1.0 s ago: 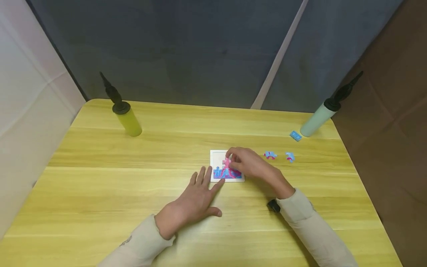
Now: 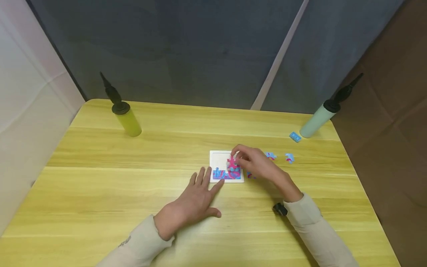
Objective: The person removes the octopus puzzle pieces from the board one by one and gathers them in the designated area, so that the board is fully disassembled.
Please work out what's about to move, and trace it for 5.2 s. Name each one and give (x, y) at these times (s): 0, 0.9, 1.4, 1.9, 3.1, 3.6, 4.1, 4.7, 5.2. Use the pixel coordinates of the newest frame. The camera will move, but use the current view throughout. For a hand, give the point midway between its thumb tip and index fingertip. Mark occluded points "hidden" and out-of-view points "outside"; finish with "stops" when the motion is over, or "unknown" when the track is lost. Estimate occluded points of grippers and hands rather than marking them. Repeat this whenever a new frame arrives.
mostly pink puzzle piece: hidden (255, 164) (265, 168) (272, 170) (273, 172) stops

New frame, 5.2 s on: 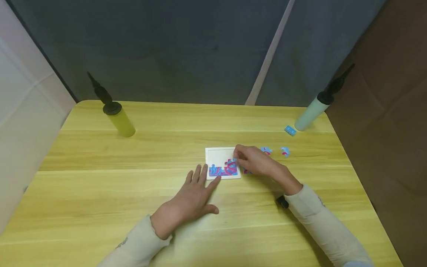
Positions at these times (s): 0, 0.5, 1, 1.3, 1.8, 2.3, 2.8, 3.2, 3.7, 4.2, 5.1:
blue puzzle piece with pink stripe: (231, 163) (231, 164) (232, 165) (231, 163) (243, 160) (258, 159) (271, 162) (283, 165) (290, 167) stops
right hand: (226, 161) (228, 161) (229, 162) (228, 161) (238, 156) (253, 156) (267, 158) (276, 159) (284, 163) (282, 164) (278, 161)

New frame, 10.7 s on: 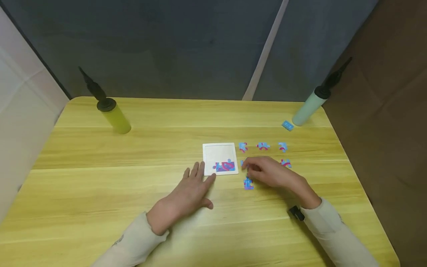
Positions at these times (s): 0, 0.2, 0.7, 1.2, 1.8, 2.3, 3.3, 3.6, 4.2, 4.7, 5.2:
pink, blue and purple edge puzzle piece: (220, 167) (220, 167) (220, 167) (220, 167) (221, 165) (231, 161) (258, 168) (262, 174) (270, 183) stops
right hand: (236, 170) (231, 165) (218, 161) (215, 165) (217, 162) (228, 158) (253, 164) (258, 170) (264, 178) stops

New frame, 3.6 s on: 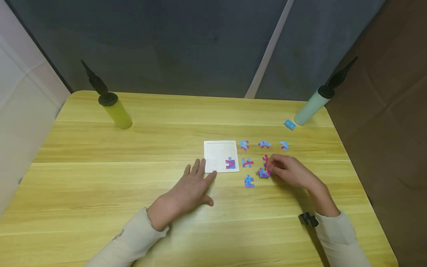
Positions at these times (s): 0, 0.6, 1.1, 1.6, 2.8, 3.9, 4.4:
pink, blue and purple edge puzzle piece: (264, 173) (271, 182) stops
pink, blue and purple corner puzzle piece: (231, 164) (231, 164) (231, 164) (231, 164) (231, 164) (238, 160) (256, 161)
right hand: (259, 168) (265, 177) (264, 177) (265, 176) (223, 158) (229, 155) (248, 155)

